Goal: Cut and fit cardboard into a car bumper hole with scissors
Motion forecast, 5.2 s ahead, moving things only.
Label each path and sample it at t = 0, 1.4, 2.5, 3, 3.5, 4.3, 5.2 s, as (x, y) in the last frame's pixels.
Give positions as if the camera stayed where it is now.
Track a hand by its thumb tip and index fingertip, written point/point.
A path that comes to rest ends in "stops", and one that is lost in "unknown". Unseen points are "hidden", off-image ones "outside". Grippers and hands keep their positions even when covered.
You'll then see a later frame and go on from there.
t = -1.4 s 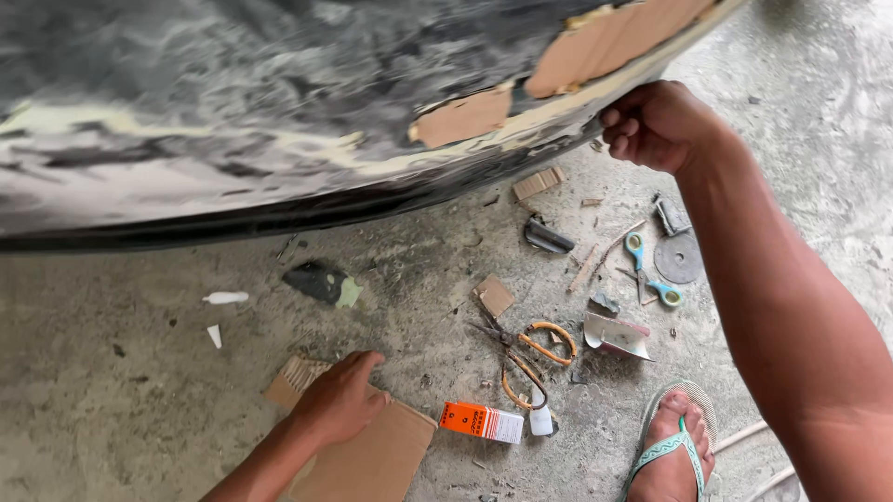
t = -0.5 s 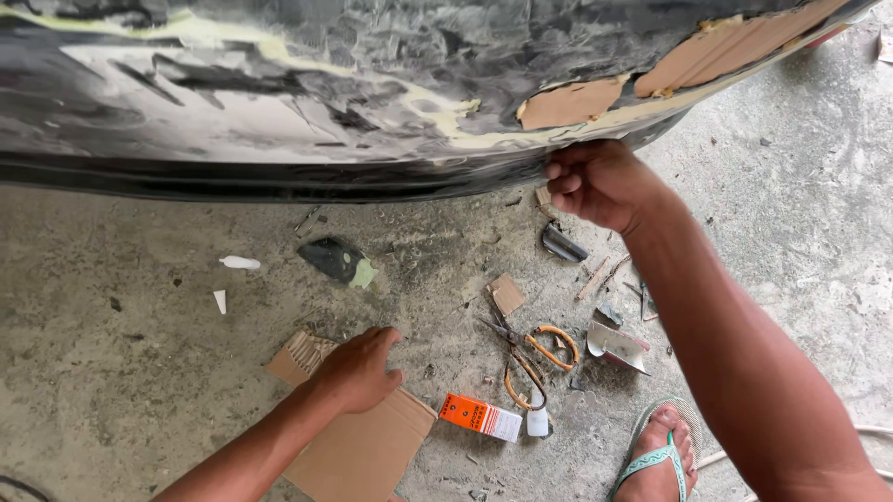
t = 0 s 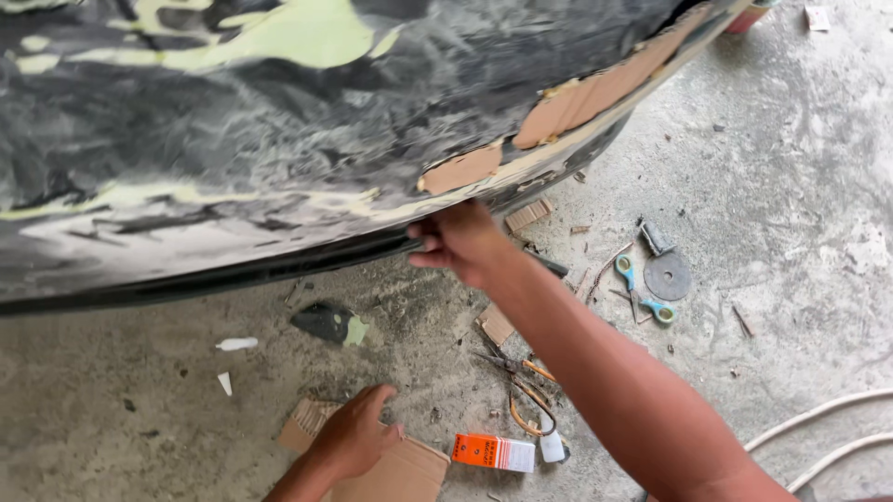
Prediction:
large brown cardboard sheet: (377, 466) (392, 482) (402, 445) (437, 427) (436, 449) (487, 397) (564, 204)
left hand: (400, 425)/(392, 394) outside/(312, 496) (369, 499)/(350, 495) unknown
right hand: (434, 215)/(424, 217) (502, 266)/(494, 246) (431, 406)/(419, 405) (469, 387)/(460, 370) (474, 398)/(477, 394) (533, 290)/(495, 292) (593, 195)/(588, 187)

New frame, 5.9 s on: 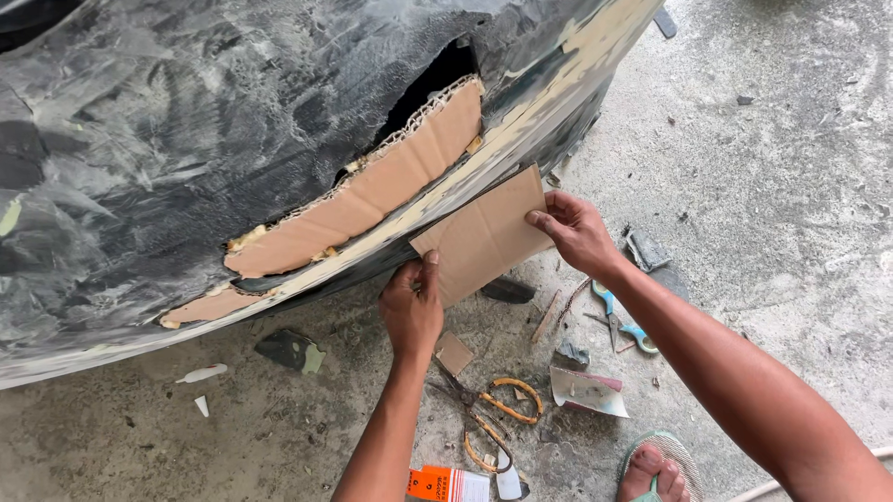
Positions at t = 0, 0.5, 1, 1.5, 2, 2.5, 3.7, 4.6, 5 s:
large brown cardboard sheet: (483, 237) (485, 235) (528, 304) (498, 275) (390, 404) (425, 385) (448, 342) (495, 359) (483, 345)
blue-handled scissors: (617, 319) (617, 319) (617, 319) (617, 319) (617, 319) (617, 319) (619, 322) (646, 299) (580, 330)
left hand: (438, 256)/(441, 266) (440, 254)/(445, 266) (478, 303)/(481, 290) (452, 317)/(447, 303) (334, 393)/(343, 361) (373, 416)/(373, 383) (402, 379)/(398, 353) (455, 378)/(443, 373) (436, 379)/(424, 354)
right hand: (525, 214)/(524, 208) (525, 214)/(524, 206) (545, 231)/(528, 222) (562, 240)/(551, 221) (514, 337)/(513, 335) (616, 312)/(609, 300) (638, 328)/(636, 316) (636, 321)/(622, 310) (563, 349)/(564, 326)

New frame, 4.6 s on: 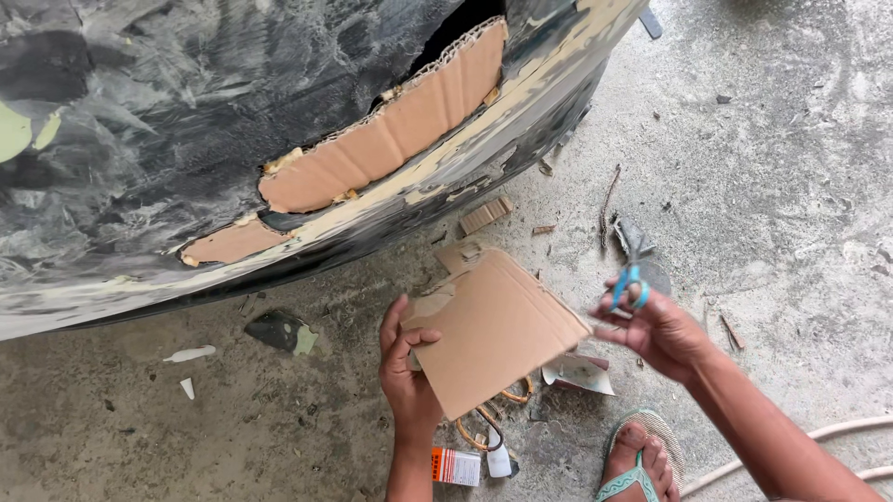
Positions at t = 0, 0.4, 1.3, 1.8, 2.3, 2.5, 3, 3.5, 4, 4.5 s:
large brown cardboard sheet: (488, 328) (474, 318) (432, 309) (423, 309) (422, 308) (420, 309) (428, 306) (415, 316) (422, 305) (422, 305)
blue-handled scissors: (631, 275) (572, 305) (525, 350) (531, 347) (522, 371) (519, 374) (530, 359) stops
small cardboard strip: (486, 215) (486, 215) (486, 215) (486, 215) (486, 215) (486, 215) (486, 215) (488, 223) (444, 202) (416, 208)
left hand: (449, 347)/(437, 340) (429, 351)/(418, 325) (460, 340)/(458, 335) (456, 336)/(450, 331) (452, 334)/(445, 328) (448, 337)/(442, 329) (470, 333)/(466, 329) (453, 343)/(447, 338) (464, 286)/(457, 299) (403, 220)/(398, 225)
right hand: (622, 295)/(608, 287) (552, 324)/(553, 303) (516, 379)/(513, 357) (526, 375)/(528, 334) (521, 393)/(517, 355) (546, 359)/(526, 328) (509, 303)/(499, 308) (506, 216)/(505, 213) (478, 197)/(477, 184) (446, 191)/(455, 187)

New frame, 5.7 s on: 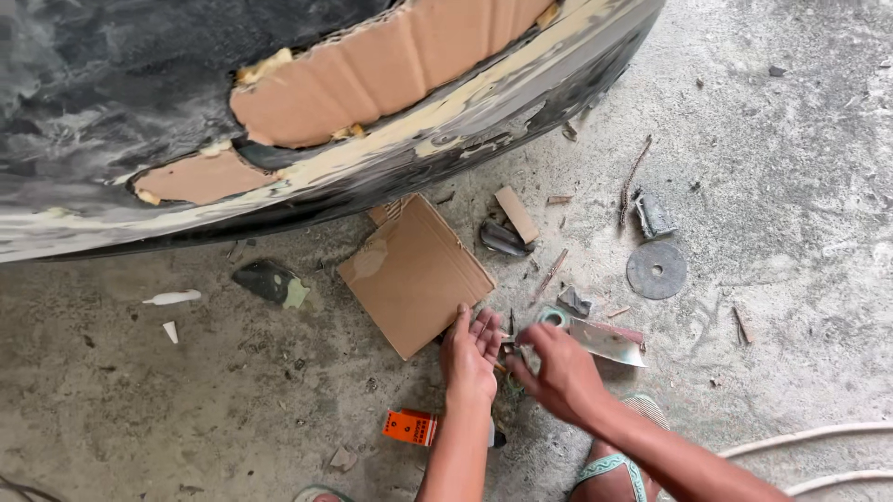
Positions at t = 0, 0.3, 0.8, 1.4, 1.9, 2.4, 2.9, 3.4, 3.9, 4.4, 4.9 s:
large brown cardboard sheet: (414, 273) (407, 280) (404, 276) (413, 275) (414, 278) (416, 273) (413, 273) (422, 273) (428, 273) (434, 276) (436, 270)
blue-handled scissors: (537, 330) (526, 354) (538, 339) (508, 362) (488, 336) (486, 329) (485, 327) (485, 330) (488, 328) (492, 325) (496, 322)
left hand: (462, 306)/(472, 305) (461, 305)/(462, 305) (457, 301)/(461, 302) (470, 303)/(464, 306) (471, 303)/(469, 305) (472, 302)/(466, 302) (469, 300)/(462, 299) (475, 306)/(471, 306) (480, 310)/(480, 314) (487, 310)/(485, 316) (473, 300)/(472, 308)
right hand: (513, 351)/(522, 331) (529, 377)/(534, 325) (555, 354)/(561, 331) (518, 379)/(516, 362) (492, 346)/(491, 342) (492, 336)/(491, 339) (490, 336)/(493, 343) (482, 339)/(482, 339) (484, 335)/(483, 331) (489, 333)/(490, 333) (495, 338)/(494, 322)

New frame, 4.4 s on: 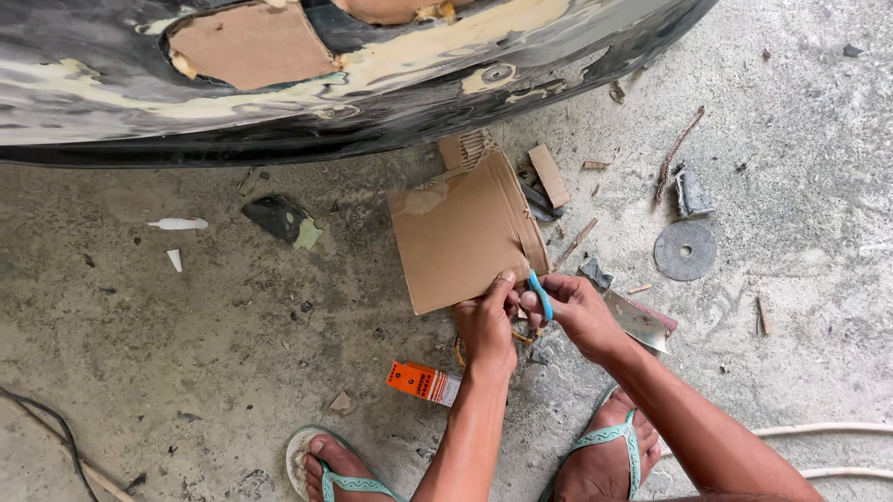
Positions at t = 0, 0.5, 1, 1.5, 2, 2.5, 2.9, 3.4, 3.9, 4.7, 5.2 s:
large brown cardboard sheet: (466, 229) (469, 222) (473, 217) (483, 224) (490, 222) (488, 222) (490, 217) (497, 217) (500, 216) (503, 224) (509, 229)
blue-handled scissors: (534, 284) (536, 283) (551, 288) (552, 271) (552, 266) (556, 268) (559, 262) (566, 258) (565, 256) (568, 252) (580, 239)
left hand: (512, 273)/(509, 278) (498, 261)/(496, 269) (512, 267)/(504, 266) (521, 273)/(517, 274) (520, 274)/(514, 278) (526, 276)/(521, 280) (531, 276)/(527, 279) (538, 278)/(535, 280) (541, 283)/(538, 281) (543, 289)/(536, 286) (551, 297)/(544, 295)
right hand: (513, 296)/(513, 296) (517, 302)/(517, 285) (539, 293)/(541, 318) (534, 277)/(536, 289) (535, 275)/(538, 291) (537, 280)/(542, 292) (539, 274)/(534, 282) (548, 266)/(545, 272) (548, 270)/(545, 266) (548, 263)/(545, 260) (564, 249)/(559, 254)

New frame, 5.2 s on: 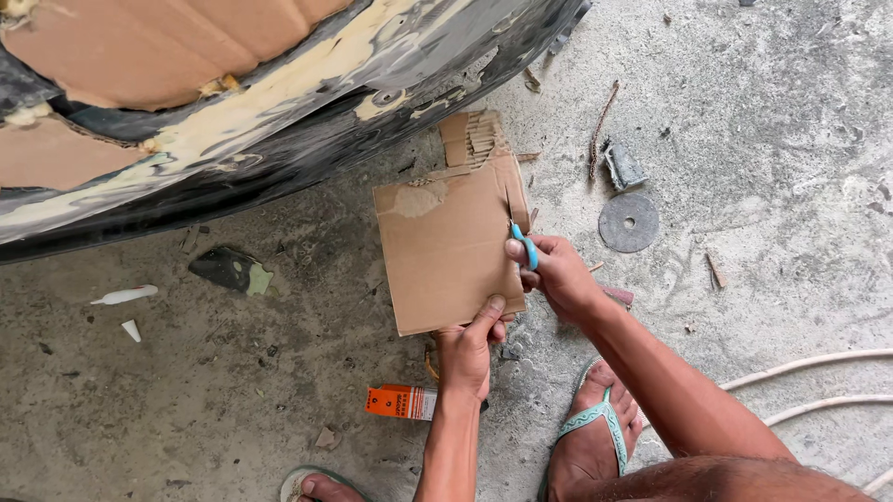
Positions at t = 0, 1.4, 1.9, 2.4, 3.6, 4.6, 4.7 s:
large brown cardboard sheet: (449, 240) (453, 245) (468, 251) (444, 331) (461, 367) (461, 373) (453, 360)
blue-handled scissors: (519, 236) (523, 222) (534, 214) (506, 320) (511, 316) (501, 316) (509, 328)
left hand: (501, 298)/(495, 297) (504, 309)/(508, 319) (511, 359)/(502, 363) (379, 286)/(372, 249) (460, 291)/(454, 291) (474, 292)/(477, 279) (484, 301)/(486, 286)
right hand: (505, 249)/(504, 254) (505, 238)/(502, 237) (516, 238)/(517, 242) (496, 352)/(512, 346) (499, 348)/(497, 330) (490, 347)/(487, 331) (492, 350)/(487, 330)

